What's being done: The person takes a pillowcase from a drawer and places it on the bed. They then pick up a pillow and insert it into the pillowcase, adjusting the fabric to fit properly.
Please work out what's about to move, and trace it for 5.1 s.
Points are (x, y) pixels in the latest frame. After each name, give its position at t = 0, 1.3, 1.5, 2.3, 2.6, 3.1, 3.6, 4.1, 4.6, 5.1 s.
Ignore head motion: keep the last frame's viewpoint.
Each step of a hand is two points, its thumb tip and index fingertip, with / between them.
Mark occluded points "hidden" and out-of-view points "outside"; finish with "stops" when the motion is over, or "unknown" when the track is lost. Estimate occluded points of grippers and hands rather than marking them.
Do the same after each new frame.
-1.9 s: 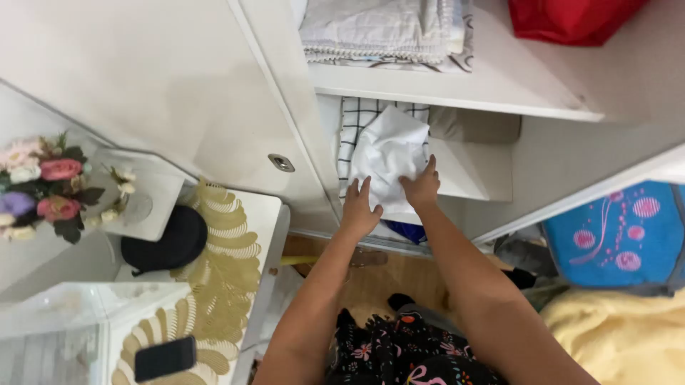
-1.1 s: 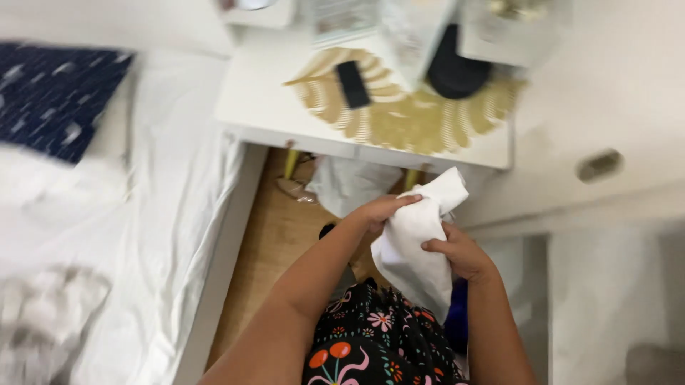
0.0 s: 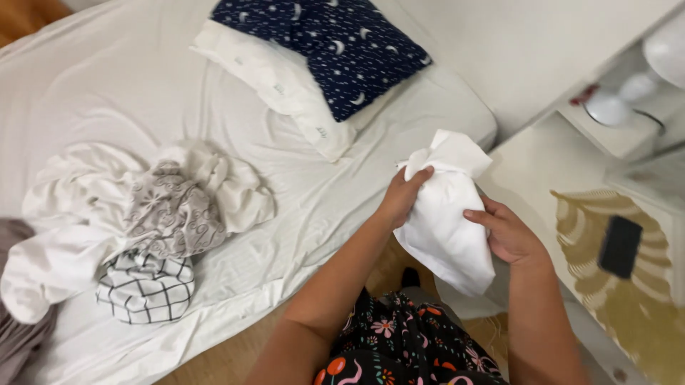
plain white pillowcase: (447, 212) (351, 26) (365, 50) stops
white pillowcase with black grid: hidden (306, 13) (318, 22) stops
grey floral patterned cloth: (173, 212) (173, 212) (173, 212) (173, 212) (173, 212) (181, 217) (185, 208) (194, 217) (207, 201) (257, 185)
left hand: (429, 168)/(428, 166) (346, 89)/(322, 79) (344, 125)/(320, 119) (296, 167)/(273, 160) (249, 209)/(225, 202) (226, 238)/(211, 232) (239, 207)/(235, 204) (215, 241)/(207, 243) (278, 194)/(260, 183) (329, 156)/(329, 164)
right hand: (468, 214)/(456, 195) (364, 62)/(357, 37) (355, 109)/(341, 87) (317, 180)/(309, 174) (295, 208)/(279, 202) (271, 211)/(260, 201) (287, 210)/(276, 210) (279, 211)/(275, 205) (297, 183)/(293, 188) (322, 157)/(300, 154)

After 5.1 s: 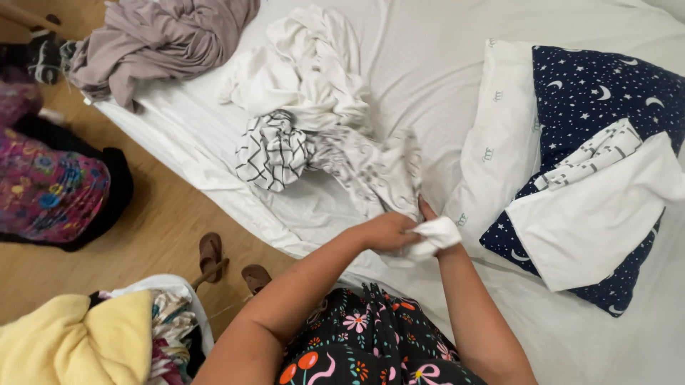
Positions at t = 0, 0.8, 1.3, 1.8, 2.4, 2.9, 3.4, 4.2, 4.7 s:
plain white pillowcase: (594, 212) (594, 212) (594, 212) (594, 212) (594, 212) (594, 212) (594, 212) (564, 213) (507, 221)
crumpled white fitted sheet: (300, 73) (300, 84) (317, 103) (323, 91) (280, 71) stops
grey floral patterned cloth: (364, 171) (326, 51) (320, 63) (319, 44) (317, 21) stops
bunched black-grid fitted sheet: (274, 151) (274, 158) (272, 164) (280, 157) (194, 102) stops
left hand: (420, 239)/(413, 240) (246, 63)/(257, 60) (286, 118)/(249, 112) (290, 91)/(291, 103) (311, 106)/(307, 74) (412, 186)/(421, 168) (479, 242)/(478, 216) (476, 232)/(466, 234) (426, 243)/(415, 238)
right hand: (419, 225)/(413, 199) (335, 81)/(344, 62) (347, 125)/(380, 136) (312, 114)/(317, 113) (319, 122)/(323, 120) (454, 238)/(455, 239) (533, 264)/(520, 261) (509, 268)/(498, 266) (455, 283)/(446, 288)

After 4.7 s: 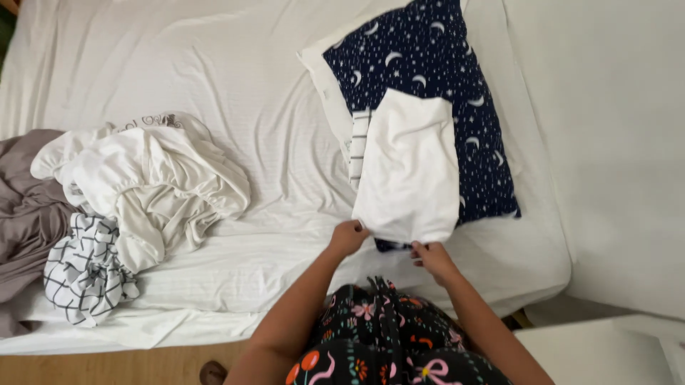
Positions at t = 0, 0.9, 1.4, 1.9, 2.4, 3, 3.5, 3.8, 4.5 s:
plain white pillowcase: (409, 169) (361, 199) (341, 200) (303, 236) stops
white pillowcase with black grid: (360, 144) (424, 145) (411, 146) (393, 168) (336, 200) (366, 198) (369, 190) (375, 209) (358, 216)
left hand: (369, 231)/(359, 233) (324, 184)/(332, 186) (314, 209)/(299, 202) (359, 233)/(355, 194) (318, 184)/(329, 177) (347, 194)/(348, 188) (293, 154)/(296, 165) (370, 199)/(360, 175) (358, 187)/(375, 168)
right hand: (414, 243)/(411, 251) (390, 209)/(392, 188) (417, 195)/(429, 175) (359, 221)/(370, 223) (333, 221)/(352, 177) (376, 189)/(375, 171) (413, 165)/(410, 147) (383, 167)/(383, 154) (351, 187)/(359, 142)

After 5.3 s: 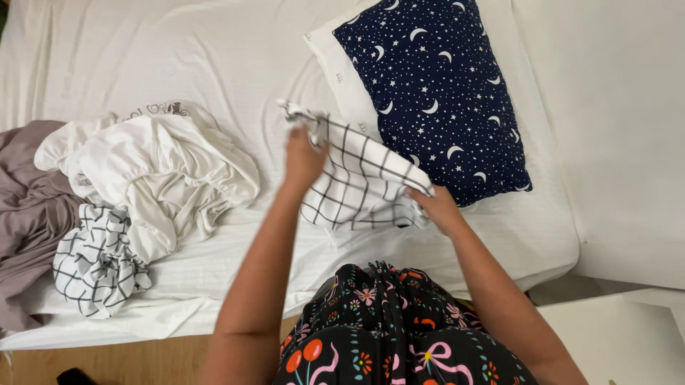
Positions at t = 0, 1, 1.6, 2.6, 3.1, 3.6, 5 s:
white pillowcase with black grid: (359, 176) (350, 180) (403, 135) (342, 153) (357, 165) (340, 161) (364, 172)
left hand: (328, 141)/(308, 123) (385, 186)/(390, 179) (295, 151)/(298, 145) (333, 157)/(338, 160) (366, 183)/(361, 166) (362, 169)/(340, 182) (396, 191)/(392, 188)
right hand: (406, 192)/(410, 190) (395, 191)/(418, 152) (514, 119)/(508, 111) (340, 195)/(353, 181) (401, 141)/(388, 142) (360, 191)/(366, 167) (409, 170)/(414, 162)

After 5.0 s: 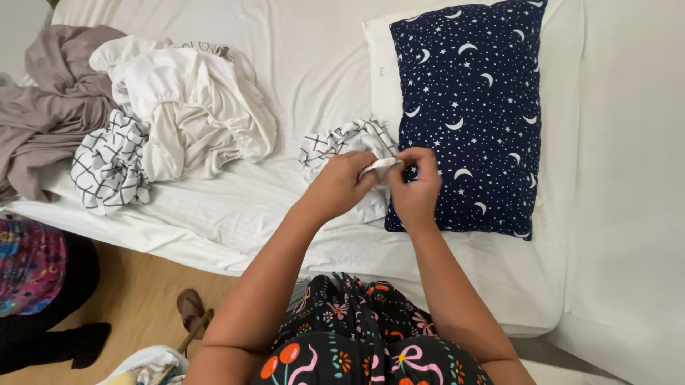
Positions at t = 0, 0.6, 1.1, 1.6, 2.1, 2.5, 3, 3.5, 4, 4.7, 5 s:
white pillowcase with black grid: (351, 150) (330, 132) (304, 125) (315, 94) (339, 121) (353, 131) (361, 134) (358, 128) (357, 126) (335, 120) (329, 113)
navy moon-and-star pillow: (467, 120) (467, 120) (467, 120) (467, 120) (467, 120) (467, 120) (494, 112) (483, 120) (481, 121) (452, 194) (443, 196)
left hand: (373, 176)/(371, 172) (326, 147)/(348, 143) (226, 69)/(236, 56) (215, 114)/(233, 103) (288, 151)/(296, 152) (278, 169)/(287, 161) (293, 155)/(302, 151) (316, 135)/(323, 135) (319, 143)/(318, 141) (341, 158)/(333, 162) (340, 156)/(339, 167)
right hand: (395, 163)/(401, 156) (351, 158)/(356, 139) (383, 152)/(387, 147) (399, 79)/(410, 59) (387, 186)/(424, 140) (416, 196)/(449, 147) (528, 198)/(524, 181) (432, 161)/(473, 147) (467, 131)/(478, 97) (474, 233)/(461, 211) (399, 262)/(393, 206)

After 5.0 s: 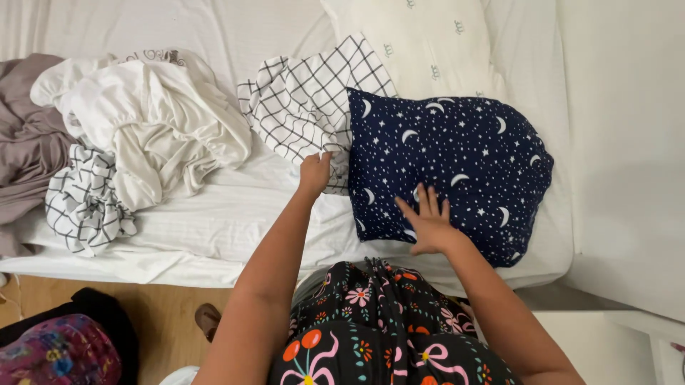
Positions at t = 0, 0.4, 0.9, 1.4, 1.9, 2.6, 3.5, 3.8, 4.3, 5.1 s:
white pillowcase with black grid: (308, 107) (311, 112) (319, 114) (343, 94) (347, 103) (355, 109) (349, 124) (347, 122) (346, 116) (327, 115)
navy moon-and-star pillow: (447, 173) (454, 174) (463, 167) (467, 200) (462, 180) (459, 178) (457, 180) (457, 180) (450, 181) (427, 202)
left hand: (330, 151)/(331, 162) (325, 160)/(320, 167) (331, 132)/(330, 152) (403, 99)/(390, 113) (369, 159)/(369, 166) (381, 182)/(385, 151) (369, 192)/(350, 175) (362, 189)/(338, 172) (363, 193)/(362, 174) (357, 132)/(357, 119)
right hand: (414, 250)/(396, 193) (404, 196)/(384, 158) (448, 153)/(426, 138) (451, 190)/(428, 182) (458, 141)/(445, 123) (419, 131)/(422, 108) (397, 193)/(388, 180) (386, 176)/(380, 163) (450, 130)/(480, 98) (409, 179)/(402, 182)

